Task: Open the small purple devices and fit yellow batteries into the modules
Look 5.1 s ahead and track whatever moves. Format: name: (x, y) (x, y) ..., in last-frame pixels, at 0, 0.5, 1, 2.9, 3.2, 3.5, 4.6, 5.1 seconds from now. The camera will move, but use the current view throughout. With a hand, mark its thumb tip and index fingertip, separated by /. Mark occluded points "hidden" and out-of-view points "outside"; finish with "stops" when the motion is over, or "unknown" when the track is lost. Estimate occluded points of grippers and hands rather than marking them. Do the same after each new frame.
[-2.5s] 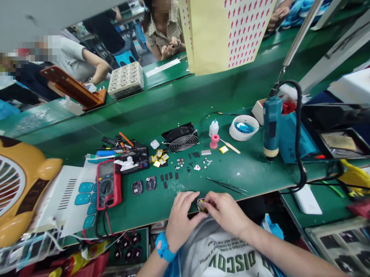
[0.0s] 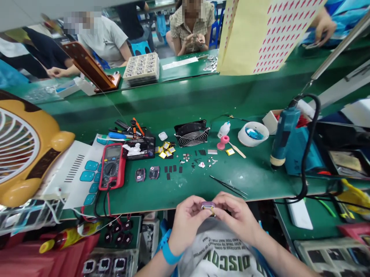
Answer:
small purple device with dark screen: (208, 208) (207, 214) (207, 205) hidden (202, 185) (202, 190) (197, 196) (197, 199)
left hand: (215, 211)/(206, 209) (211, 218)/(210, 215) (195, 209)/(209, 210) unknown
right hand: (207, 208)/(209, 213) (208, 217)/(206, 219) unknown

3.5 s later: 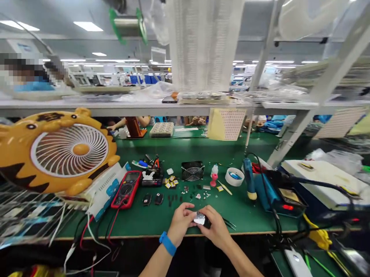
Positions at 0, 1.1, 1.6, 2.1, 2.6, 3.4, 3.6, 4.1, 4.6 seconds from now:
small purple device with dark screen: (199, 219) (195, 230) (195, 232) (192, 228) (195, 229) (196, 232) stops
left hand: (200, 210)/(193, 209) (166, 209)/(168, 213) (172, 201)/(168, 208) (173, 202)/(167, 207) (172, 203)/(169, 207) (170, 203)/(169, 208) stops
right hand: (200, 226)/(195, 219) (197, 237)/(191, 223) (194, 235)/(189, 226) (192, 233)/(189, 224) (196, 234)/(190, 224) (198, 237)/(192, 228) stops

